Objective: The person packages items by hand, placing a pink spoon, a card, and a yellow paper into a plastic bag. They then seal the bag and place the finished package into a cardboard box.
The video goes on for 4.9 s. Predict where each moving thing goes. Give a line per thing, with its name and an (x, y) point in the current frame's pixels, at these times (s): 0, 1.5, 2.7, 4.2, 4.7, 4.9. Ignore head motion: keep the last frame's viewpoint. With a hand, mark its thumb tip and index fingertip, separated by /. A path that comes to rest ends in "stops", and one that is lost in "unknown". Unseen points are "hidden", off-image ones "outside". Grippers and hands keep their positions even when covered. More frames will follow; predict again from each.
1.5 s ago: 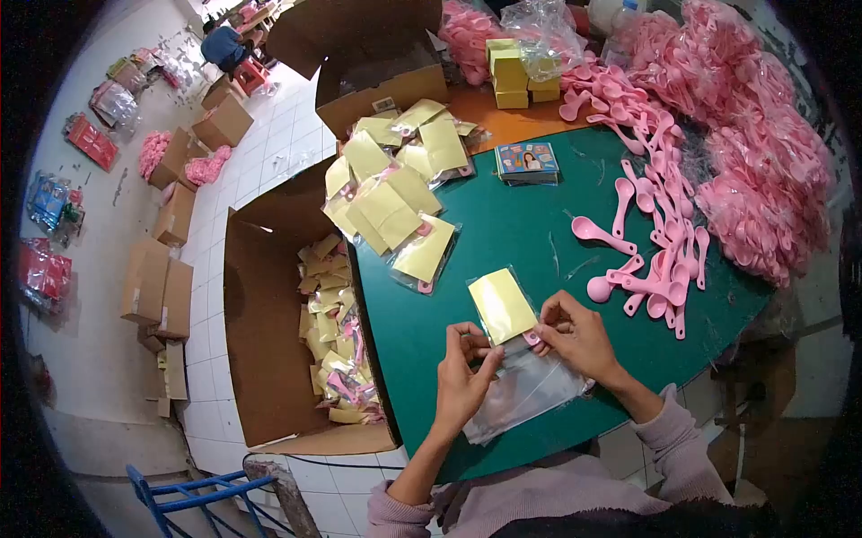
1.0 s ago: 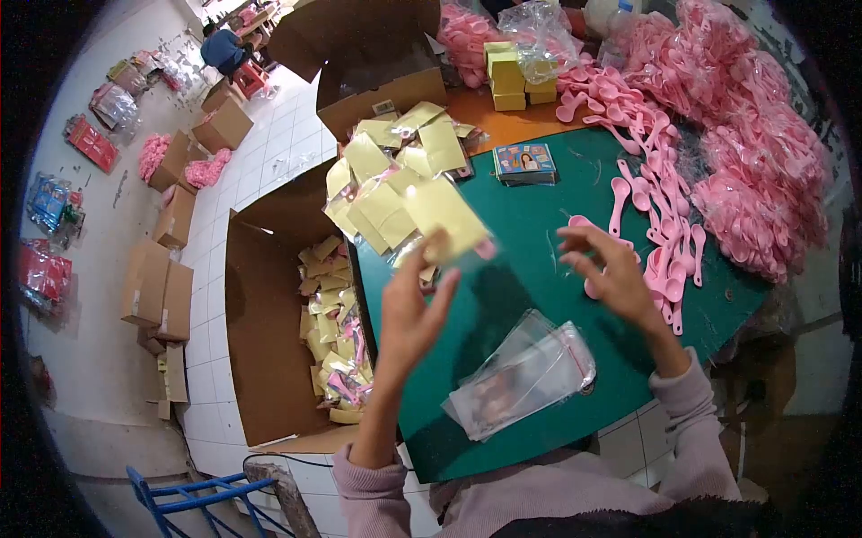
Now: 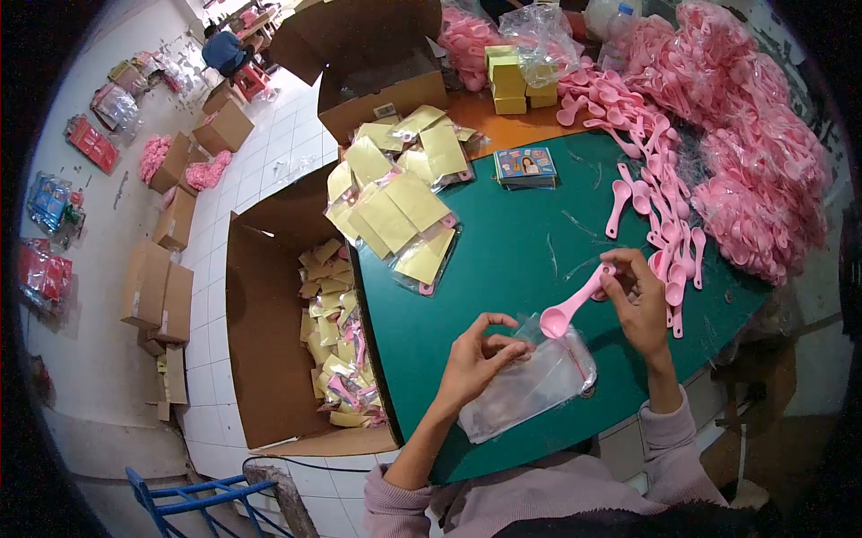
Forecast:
pink plastic spoon: (576, 300) (570, 300) (506, 369) (529, 382) (534, 388) (542, 382)
clear plastic bag: (512, 366) (510, 369) (510, 359) (532, 367) (539, 375) (546, 370)
left hand: (521, 342)/(513, 327) (520, 340)/(523, 317) (502, 327)/(525, 331) (535, 353)/(539, 342) (542, 357)/(533, 339) (526, 378)/(517, 350)
right hand: (602, 279)/(602, 259) (605, 280)/(609, 258) (559, 310)/(543, 309) (562, 358)/(566, 340) (555, 366)/(562, 350) (575, 357)/(582, 343)

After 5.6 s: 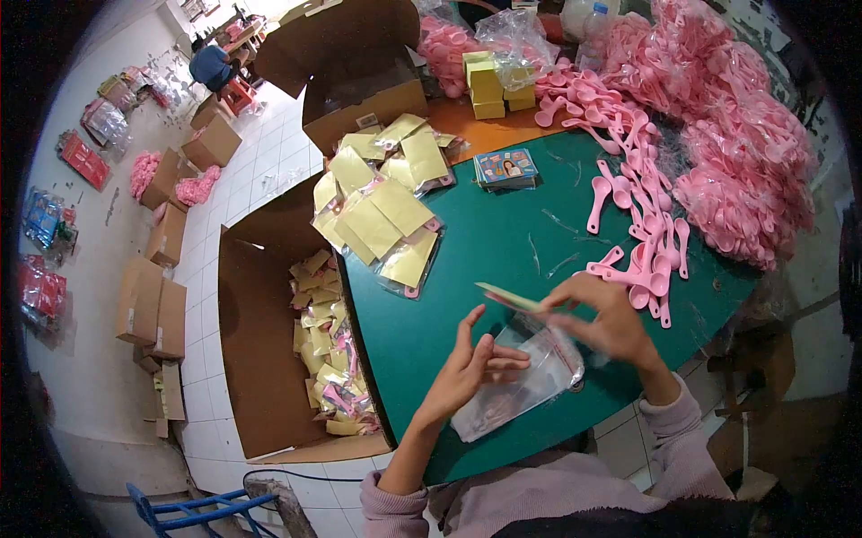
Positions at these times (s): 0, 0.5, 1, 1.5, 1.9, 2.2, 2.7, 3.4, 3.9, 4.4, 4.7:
clear plastic bag: (523, 309) (493, 316) (495, 317) (496, 322) (495, 322) (497, 318) (494, 325) (493, 328) (413, 230) stops
picture card with yellow back: (512, 299) (489, 305) (491, 304) (492, 312) (491, 309) (492, 308) (493, 318) (493, 324) (412, 227) stops
pink plastic spoon: (629, 276) (629, 276) (629, 276) (629, 276) (629, 276) (629, 276) (629, 276) (629, 276) (619, 276) (563, 309) (556, 333)
clear plastic bag: hidden hidden hidden hidden hidden hidden hidden hidden (508, 350) (507, 357) (510, 369)
left hand: (493, 336)/(484, 310) (497, 374)/(468, 331) (494, 378)/(479, 343) (501, 375)/(480, 333) (498, 373)/(508, 366) (500, 376)/(510, 362) (499, 371)/(494, 365) (493, 368)/(479, 340) (505, 353)/(495, 324) (502, 349)/(492, 339) (505, 357)/(492, 353)
right hand: (558, 316)/(557, 296) (513, 345)/(506, 317) (518, 398)/(516, 380) (523, 401)/(518, 384) (632, 215)/(629, 199) (537, 365)/(534, 336) (528, 356)/(533, 353) (526, 350)/(523, 329) (613, 286)/(609, 267) (596, 309)/(592, 302) (583, 325)/(578, 319)

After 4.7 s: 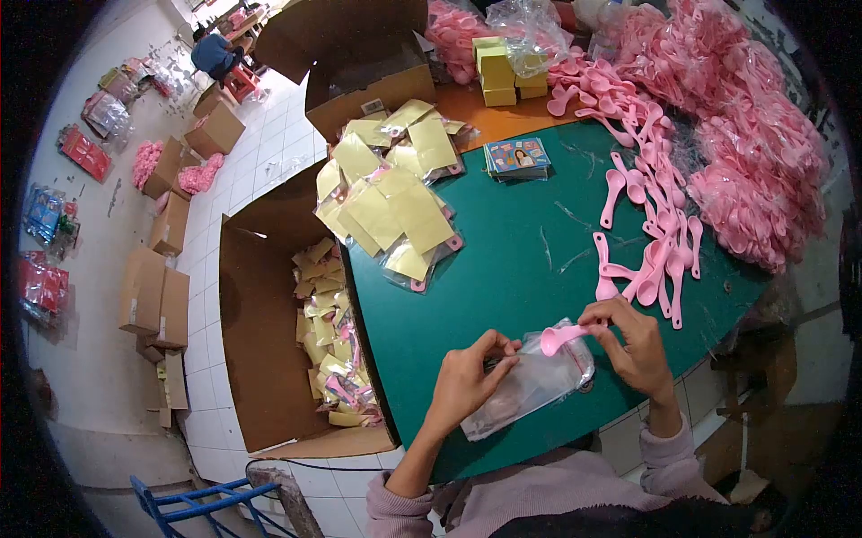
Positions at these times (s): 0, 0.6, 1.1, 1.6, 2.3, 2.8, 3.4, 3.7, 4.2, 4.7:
pink plastic spoon: (568, 334) (570, 321) (532, 359) (490, 372) (484, 368) (494, 371) (523, 370) (522, 356) stops
clear plastic bag: (519, 369) (517, 364) (523, 375) (498, 347) (495, 342) (503, 350) (527, 355) (528, 343) stops
picture card with yellow back: hidden (514, 155) (514, 155) (514, 155) (525, 226) (553, 304) (540, 341) (528, 337) (525, 341) (518, 343)
left hand: (514, 357)/(501, 352) (514, 354)/(504, 333) (525, 358)/(528, 332) (487, 307)/(511, 305) (479, 303)/(503, 305) (498, 314)/(515, 317) (537, 346)/(516, 291) (506, 366)/(498, 308) (502, 364)/(502, 315) (494, 359)/(497, 332)
right hand: (596, 327)/(591, 320) (613, 304)/(616, 284) (561, 330)/(561, 303) (527, 257)/(522, 270) (555, 209)/(554, 202) (585, 288)/(577, 271) (546, 345)/(546, 328) (569, 324)/(568, 316) (567, 334)/(571, 326) (577, 315)/(570, 311)

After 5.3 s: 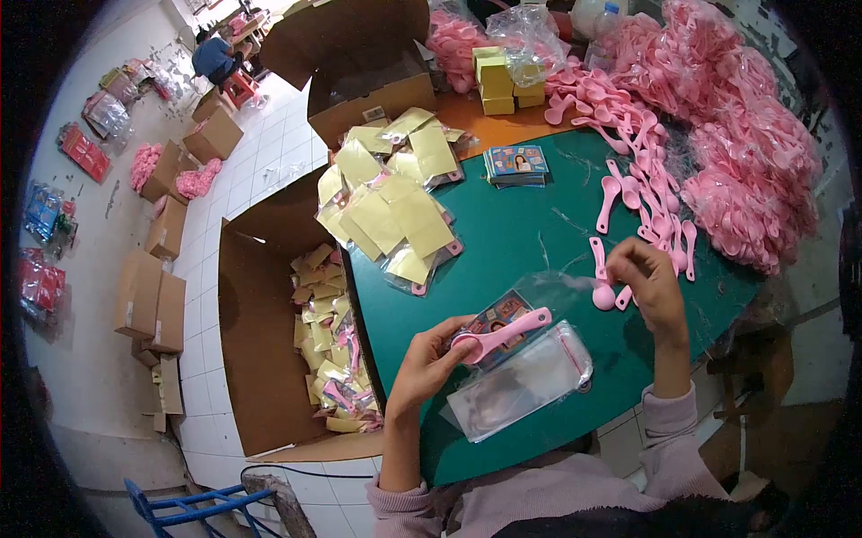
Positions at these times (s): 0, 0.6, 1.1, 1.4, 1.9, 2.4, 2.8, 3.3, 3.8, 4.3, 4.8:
clear plastic bag: (504, 330) (498, 285) (499, 287) (498, 302) (496, 294) (501, 311) (502, 307) (501, 307) (498, 319) (497, 330) (426, 223)
picture card with yellow back: (497, 327) (496, 274) (496, 275) (497, 293) (490, 282) (499, 302) (500, 303) (500, 303) (498, 318) (497, 330) (425, 222)
left hand: (476, 341)/(481, 322) (480, 328)/(512, 340) (485, 342)/(511, 356) (498, 342)/(515, 356) (491, 335)/(514, 338) (493, 357)/(491, 353) (496, 350)/(488, 349) (495, 346)/(486, 333) (487, 336)/(451, 307) (485, 343)/(445, 307) (467, 292)/(440, 252)
right hand: (610, 267)/(604, 260) (530, 357)/(526, 327) (514, 361)/(512, 343) (518, 386)/(518, 372) (545, 326)/(541, 295) (539, 345)/(540, 331) (530, 325)/(535, 322) (532, 321)/(530, 313) (535, 334)/(520, 304) (532, 346)/(521, 319) (592, 261)/(608, 241)

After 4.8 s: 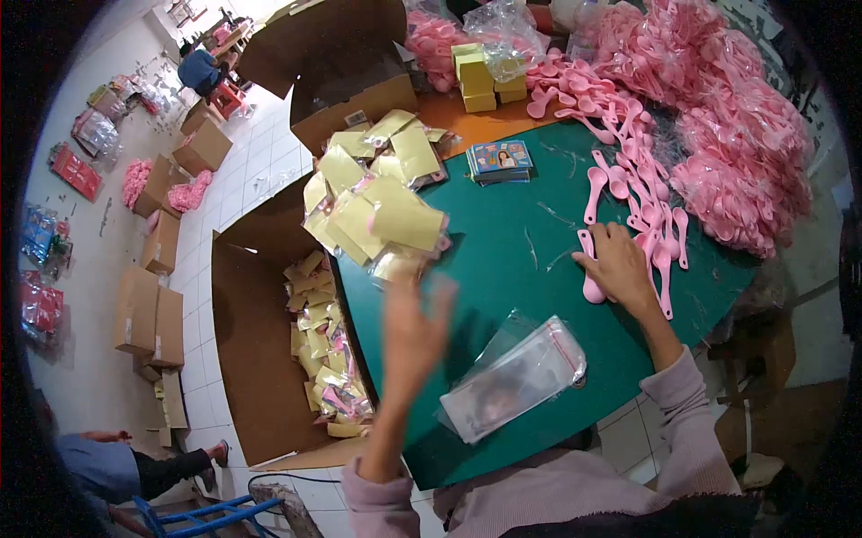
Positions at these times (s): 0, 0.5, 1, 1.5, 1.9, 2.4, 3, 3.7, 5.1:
clear plastic bag: (408, 226) (422, 250) stops
picture card with yellow back: (407, 225) (421, 250) stops
pink plastic spoon: (591, 268) (614, 250) (562, 314) (541, 340) (490, 377) (488, 378) (490, 383) (516, 389) hidden
clear plastic bag: (498, 360) (509, 370) (508, 367) (524, 372) (494, 358) (496, 358) (497, 368) (526, 377) (500, 305)
picture card with yellow back: hidden (497, 157) (497, 157) (497, 157) (497, 157) (511, 151) (544, 323) (543, 358) (497, 293)
left hand: (451, 293)/(422, 254) (505, 353)/(506, 334) (514, 350)/(511, 328) (513, 351)/(524, 354) (483, 325)/(508, 329) (484, 327)/(511, 328) (494, 336)/(505, 350) (524, 355)/(518, 314) (494, 370)/(474, 330)
right hand: (581, 255)/(596, 232) (635, 236)/(632, 216) (588, 293)/(593, 266) (562, 312)/(571, 293) (526, 203)/(527, 202) (529, 143)/(540, 134) (567, 308)/(565, 296) (542, 367)/(550, 345) (528, 379)/(521, 356)

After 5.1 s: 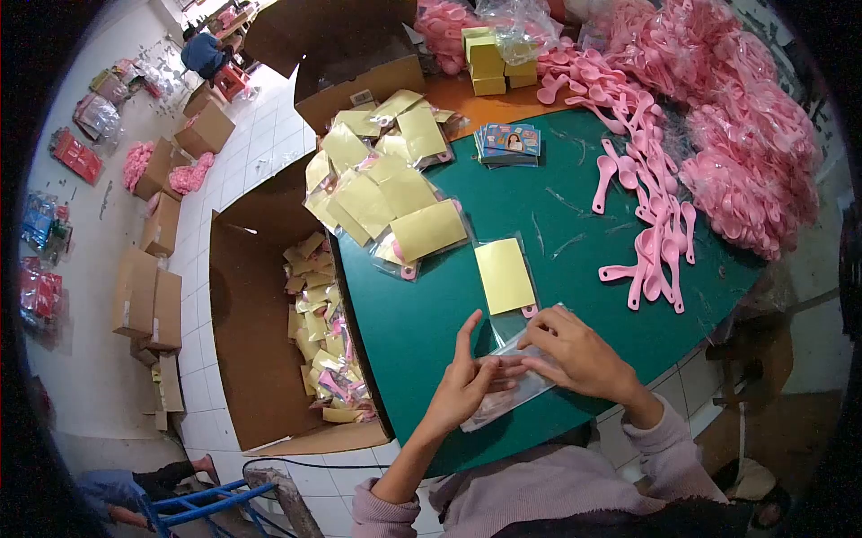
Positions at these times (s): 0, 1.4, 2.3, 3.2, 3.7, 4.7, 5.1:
clear plastic bag: (506, 289) (493, 305) (497, 326) (419, 236) (404, 193) (446, 186) (446, 186)
picture card with yellow back: (504, 276) (491, 297) (495, 322) (418, 233) (402, 192) (446, 185) (446, 185)
pile of yellow card packets: (380, 184) (380, 184) (380, 184) (380, 184) (382, 161) (396, 165) (396, 165)
pink plastic spoon: (603, 183) (603, 183) (603, 183) (603, 183) (603, 183) (601, 264) (585, 320)
left hand: (498, 357)/(478, 315) (487, 354)/(497, 341) (495, 380)/(491, 372) (427, 283)/(390, 240) (423, 209)/(366, 190) (526, 339)/(524, 310) (522, 334)/(515, 299)
right hand: (532, 368)/(526, 344) (623, 227)/(618, 216) (534, 359)/(540, 355) (490, 288)/(486, 234) (435, 207)/(443, 161) (623, 239)/(609, 234) (602, 295)/(598, 282)

